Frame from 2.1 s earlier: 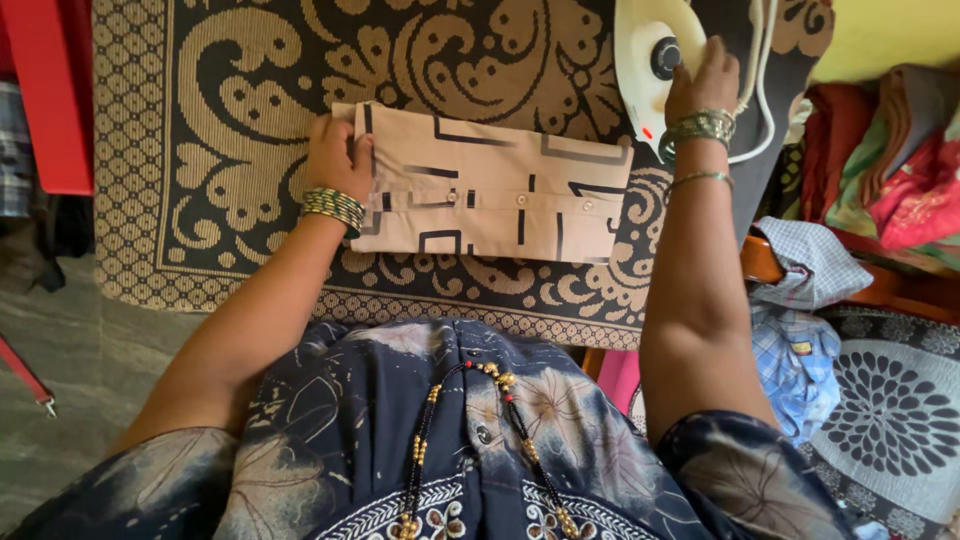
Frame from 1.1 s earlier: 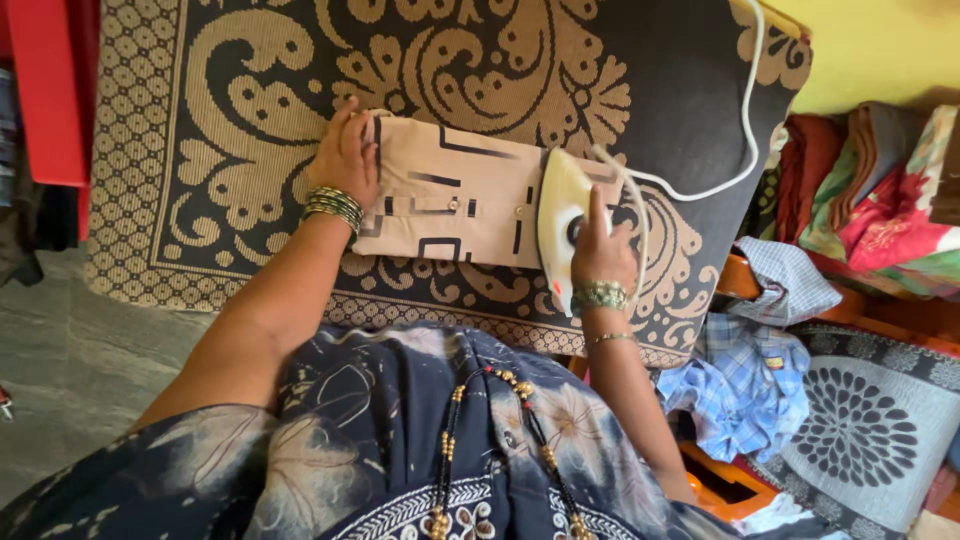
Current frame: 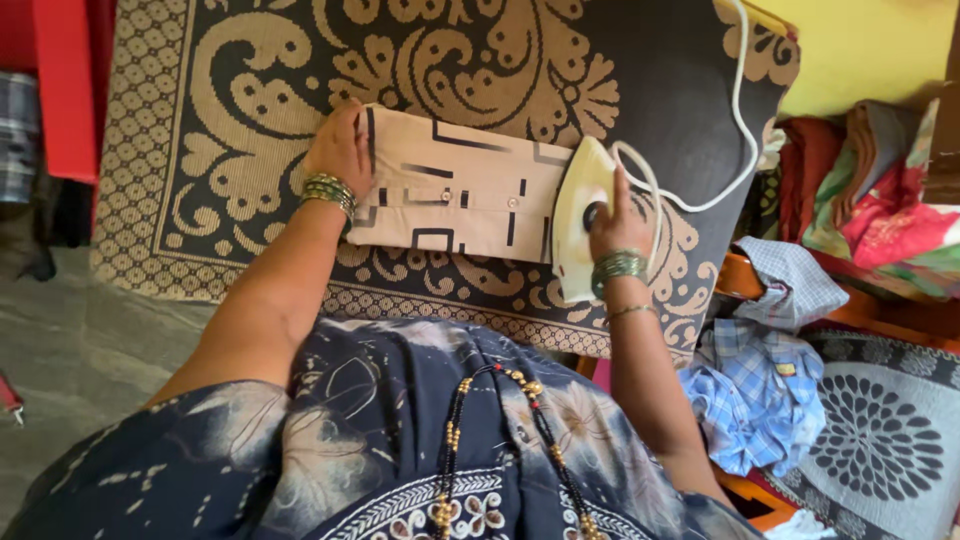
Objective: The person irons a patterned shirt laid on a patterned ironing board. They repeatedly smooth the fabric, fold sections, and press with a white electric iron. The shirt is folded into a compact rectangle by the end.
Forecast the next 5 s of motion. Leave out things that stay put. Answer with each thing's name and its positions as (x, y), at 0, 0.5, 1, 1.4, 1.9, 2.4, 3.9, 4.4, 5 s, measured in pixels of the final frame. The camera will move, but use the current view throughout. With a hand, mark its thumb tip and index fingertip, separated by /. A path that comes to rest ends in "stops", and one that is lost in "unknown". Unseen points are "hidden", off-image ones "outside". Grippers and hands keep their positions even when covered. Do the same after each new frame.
white electric iron: (591, 219) (541, 205) (530, 194) (519, 164) (442, 148) (407, 147) (533, 210) (624, 225) (713, 248)
left hand: (358, 134)/(356, 105) (389, 187)/(382, 155) (395, 201)/(377, 159) (390, 209)/(372, 164) (389, 209)/(372, 165) (385, 209)/(366, 161) (427, 184)/(411, 139) (414, 192)/(399, 145) (422, 197)/(399, 158)
right hand: (600, 210)/(624, 166) (548, 188)/(566, 143) (536, 176)/(543, 131) (521, 139)/(533, 86) (452, 121)/(460, 75) (421, 127)/(415, 78) (549, 201)/(556, 156) (630, 217)/(642, 175) (706, 236)/(733, 199)

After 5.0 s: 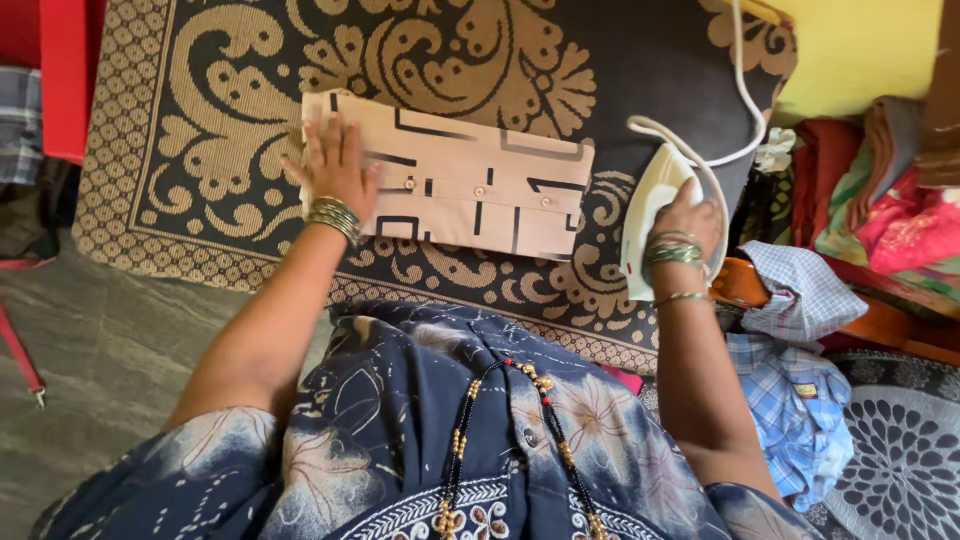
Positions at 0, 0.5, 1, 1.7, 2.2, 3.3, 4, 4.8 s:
white electric iron: (662, 222) (664, 220) (664, 220) (674, 193) (576, 207) (449, 74) (410, 73) (395, 136)
beige patterned shirt: (447, 179) (460, 170) (403, 144) (438, 145) (435, 145) (440, 147) (437, 149) (454, 141)
left hand: (374, 165)/(352, 125) (420, 173)/(398, 157) (272, 80)/(321, 45) (345, 120)/(318, 108) (351, 120)/(319, 110) (371, 125)/(335, 107) (372, 118)/(337, 104) (322, 110)/(344, 113)
right hand: (665, 214)/(694, 176) (567, 183)/(571, 172) (502, 254)/(471, 248) (694, 180)/(720, 163) (577, 186)/(588, 150) (455, 50)/(453, 5) (417, 50)/(411, 9) (403, 144)/(390, 106)

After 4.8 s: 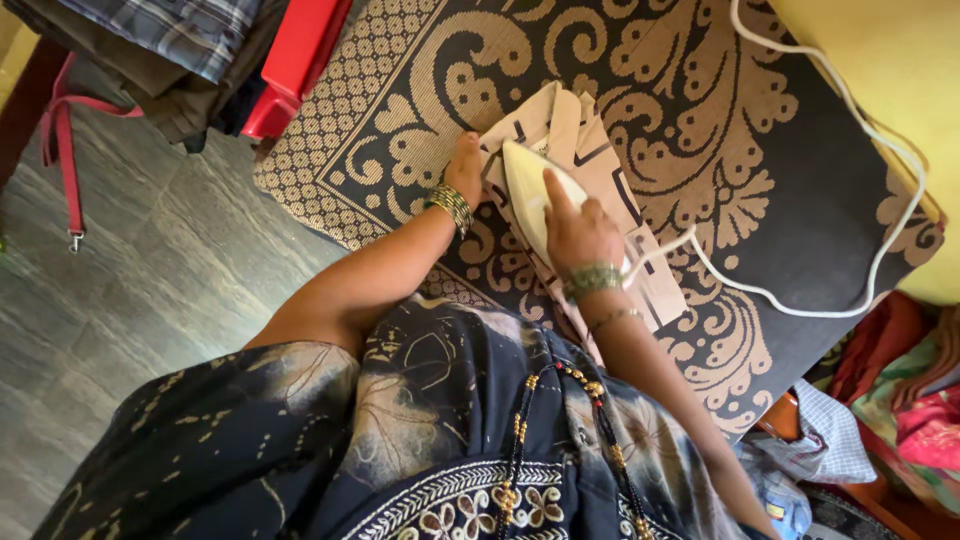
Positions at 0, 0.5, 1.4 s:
white electric iron: (552, 210) (551, 245) (747, 246)
beige patterned shirt: (582, 219) (581, 221) (557, 222)
left hand: (471, 134)/(486, 141) (482, 142)/(488, 145) (480, 154)/(473, 144)
right hand: (546, 211)/(550, 171) (552, 243)/(552, 203) (773, 238)/(814, 198)

